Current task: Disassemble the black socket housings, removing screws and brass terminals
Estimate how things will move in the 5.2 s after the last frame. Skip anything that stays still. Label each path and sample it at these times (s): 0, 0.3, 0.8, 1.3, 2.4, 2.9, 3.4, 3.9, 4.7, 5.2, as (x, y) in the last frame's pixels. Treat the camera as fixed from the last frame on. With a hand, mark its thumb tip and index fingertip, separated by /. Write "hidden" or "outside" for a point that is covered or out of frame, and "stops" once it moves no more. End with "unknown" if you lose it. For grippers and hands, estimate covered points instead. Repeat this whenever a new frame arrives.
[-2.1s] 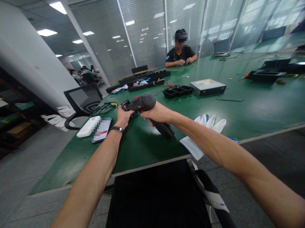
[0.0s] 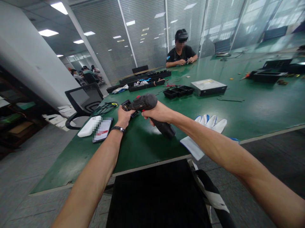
right hand: (143, 117)/(146, 116) (144, 117)/(145, 116) (144, 116)/(146, 116) (144, 116)/(146, 116) (144, 117)/(145, 117) (143, 113)/(142, 110) (144, 118)/(144, 117) stops

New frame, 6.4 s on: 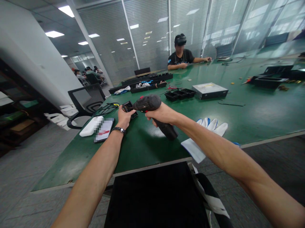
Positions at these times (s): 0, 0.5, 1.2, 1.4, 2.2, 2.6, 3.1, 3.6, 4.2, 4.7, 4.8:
black cordless drill: (152, 108) (158, 99) (162, 101) (165, 99) (155, 103) (154, 105) (153, 109) (152, 108) (158, 102) (162, 99) (162, 100)
black socket housing: (129, 109) (127, 109) (133, 108) (135, 108) (128, 110) (127, 110) (129, 109) (131, 110) stops
left hand: (136, 110)/(127, 105) (132, 106)/(125, 105) (137, 106)/(132, 106) (138, 107)/(133, 105) (134, 108)/(129, 106) (134, 109)/(128, 106) (135, 107)/(130, 105) (136, 108)/(131, 105) (136, 111)/(135, 108) stops
right hand: (148, 118)/(148, 117) (150, 110)/(151, 108) (154, 106)/(156, 103) (157, 102)/(158, 100) (151, 113)/(149, 113) (151, 116)/(148, 118) (149, 119)/(147, 120) (149, 118)/(147, 118) (152, 112)/(152, 112) (155, 108)/(157, 107) (155, 108)/(157, 108)

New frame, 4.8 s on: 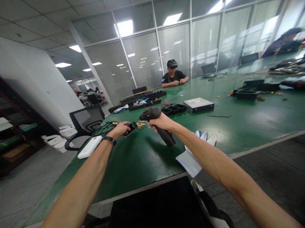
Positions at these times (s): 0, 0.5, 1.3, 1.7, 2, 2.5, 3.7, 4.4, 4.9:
black cordless drill: (154, 118) (152, 123) (153, 122) (156, 121) (158, 121) (157, 122) (162, 125) (160, 138) (163, 139)
left hand: (131, 130)/(132, 124) (130, 127)/(129, 125) (129, 126)/(127, 124) (128, 125)/(128, 124) (127, 125)/(129, 125) (128, 125)/(128, 125) (129, 126)/(128, 126) (128, 125)/(128, 125) (134, 124)/(135, 123)
right hand: (150, 126)/(151, 125) (148, 131)/(148, 128) (148, 123)/(148, 125) (154, 122)/(152, 122) (156, 121)/(154, 121) (154, 121)/(152, 122) (157, 123)/(158, 126) (160, 135)/(158, 138) (161, 136)/(159, 141)

